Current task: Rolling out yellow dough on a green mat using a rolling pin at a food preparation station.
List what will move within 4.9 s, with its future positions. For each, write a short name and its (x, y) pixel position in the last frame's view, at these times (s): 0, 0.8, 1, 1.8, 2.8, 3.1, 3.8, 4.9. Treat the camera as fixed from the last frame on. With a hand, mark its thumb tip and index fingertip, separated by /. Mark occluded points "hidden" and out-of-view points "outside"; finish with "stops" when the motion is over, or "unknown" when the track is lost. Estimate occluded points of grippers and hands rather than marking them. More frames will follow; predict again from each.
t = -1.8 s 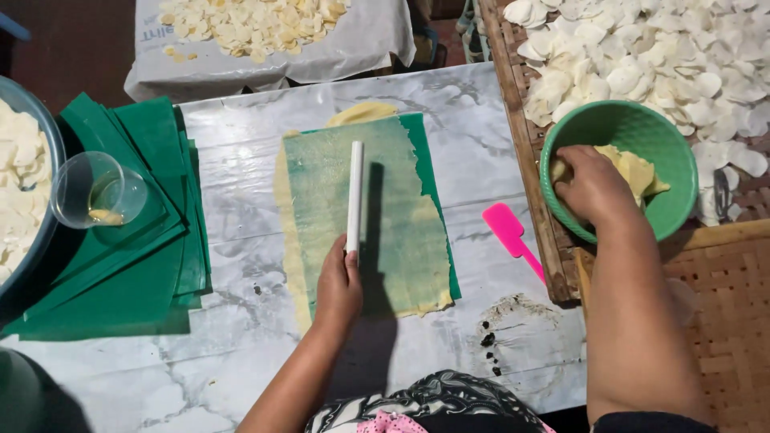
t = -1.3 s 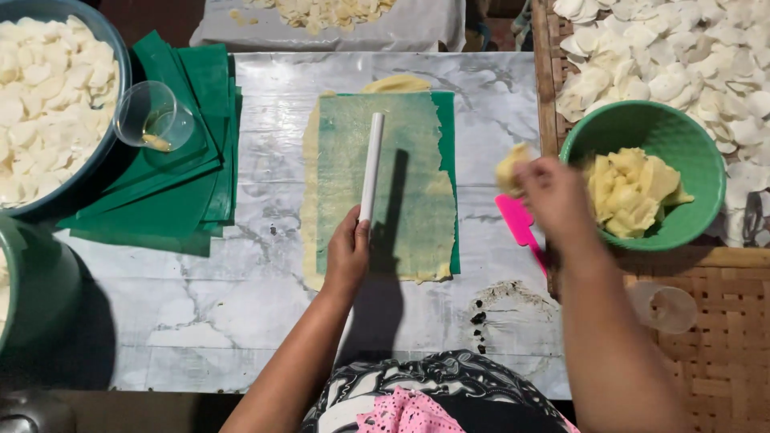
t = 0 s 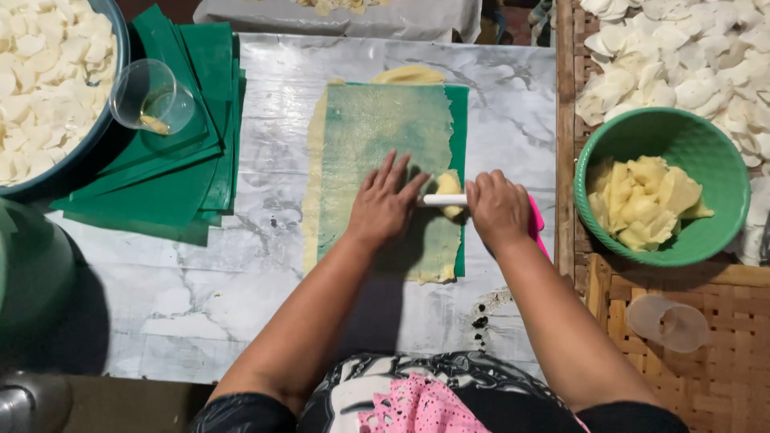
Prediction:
white rolling pin: (448, 200) (441, 211) (438, 195) (442, 213) (442, 214) (439, 227) (443, 202) (441, 233)
left hand: (421, 198)/(428, 176) (412, 196)/(407, 162) (409, 166)/(404, 132) (411, 194)/(404, 161) (416, 192)/(410, 161) (410, 225)/(408, 190) (416, 165)/(407, 130) (410, 209)/(401, 175)
right hand: (467, 185)/(482, 189) (471, 194)/(481, 205) (467, 169)/(486, 138) (477, 201)/(486, 213) (469, 210)/(484, 180) (463, 241)/(475, 209) (470, 173)/(486, 145) (474, 220)/(482, 188)

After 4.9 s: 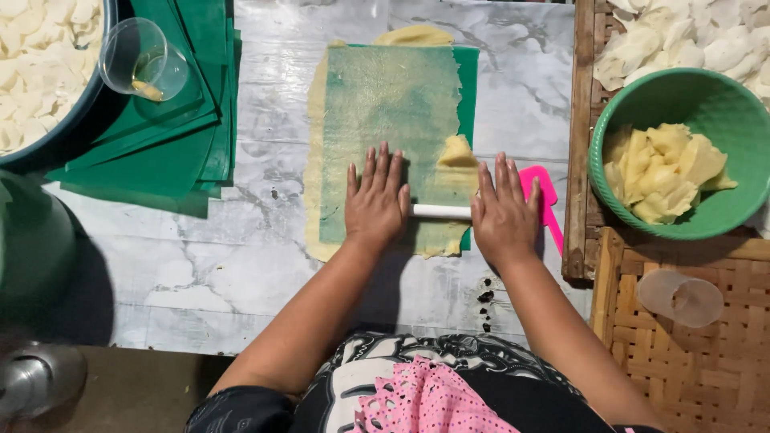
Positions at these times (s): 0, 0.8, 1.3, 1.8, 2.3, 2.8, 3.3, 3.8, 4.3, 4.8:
white rolling pin: (440, 212) (445, 212) (443, 229) (433, 171) (435, 177) (436, 144) (434, 164) (439, 143) (435, 148) (437, 165)
lump of yellow dough: (456, 162) (456, 153) (455, 159) (446, 152) (452, 158) (451, 149) (450, 146) (450, 133) (451, 132) (459, 129)
left hand: (408, 187)/(399, 153) (411, 191)/(401, 158) (392, 232)/(406, 213) (403, 134)/(388, 103) (404, 127)/(385, 94) (409, 96)/(391, 61) (409, 129)/(394, 90) (412, 108)/(400, 73) (406, 120)/(392, 86) (406, 151)/(397, 111)
right hand: (474, 198)/(482, 164) (478, 196)/(493, 163) (491, 235)/(481, 217) (458, 147)/(489, 113) (459, 192)/(469, 179) (461, 140)/(482, 123) (464, 157)/(485, 124) (465, 140)/(485, 109) (461, 144)/(489, 109) (459, 182)/(479, 143)

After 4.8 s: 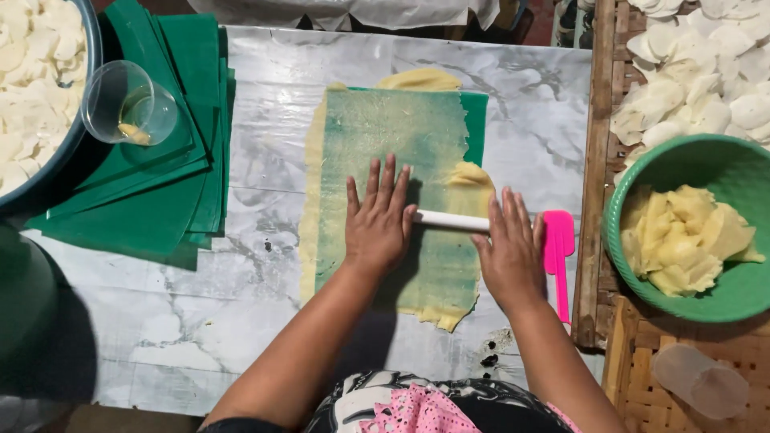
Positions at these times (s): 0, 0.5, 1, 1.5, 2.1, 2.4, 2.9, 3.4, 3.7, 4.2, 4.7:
white rolling pin: (448, 220) (454, 165) (457, 175) (452, 185) (434, 214) (441, 173) (441, 189) (449, 173) (449, 155) (450, 174) (453, 149)
lump of yellow dough: (470, 184) (465, 188) (472, 184) (470, 170) (469, 173) (458, 161) (466, 156) (466, 154) (471, 152) (472, 144) (473, 142)
left hand: (416, 207)/(407, 167) (423, 157)/(421, 130) (432, 151)/(425, 121) (423, 163)/(413, 129) (408, 228)/(397, 187) (416, 145)/(402, 108) (414, 186)/(402, 148) (425, 163)/(413, 126) (424, 103)/(406, 69) (423, 147)/(407, 112) (423, 129)/(415, 93)
right hand: (471, 237)/(491, 198) (488, 180)/(490, 154) (490, 162)/(511, 137) (484, 170)/(509, 139) (465, 227)/(488, 191) (464, 143)/(486, 103) (468, 186)/(492, 149) (475, 154)/(510, 116) (482, 97)/(499, 69) (476, 189)/(478, 167) (482, 150)/(499, 122)

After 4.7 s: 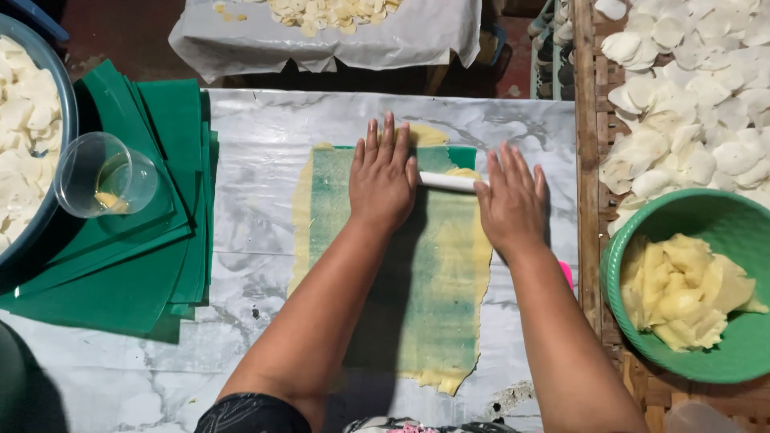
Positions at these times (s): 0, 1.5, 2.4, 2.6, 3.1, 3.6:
white rolling pin: (445, 182) (446, 158) (437, 210) (444, 221) (447, 158) (441, 186)
left hand: (414, 162)/(405, 125) (416, 121)/(398, 87) (423, 209)/(413, 173) (419, 236)/(409, 196) (421, 95)/(397, 64) (409, 148)/(389, 112)
right hand: (475, 184)/(492, 154) (469, 137)/(500, 106) (499, 218)/(482, 193) (461, 246)/(486, 202) (473, 91)/(501, 65) (493, 203)/(487, 188)

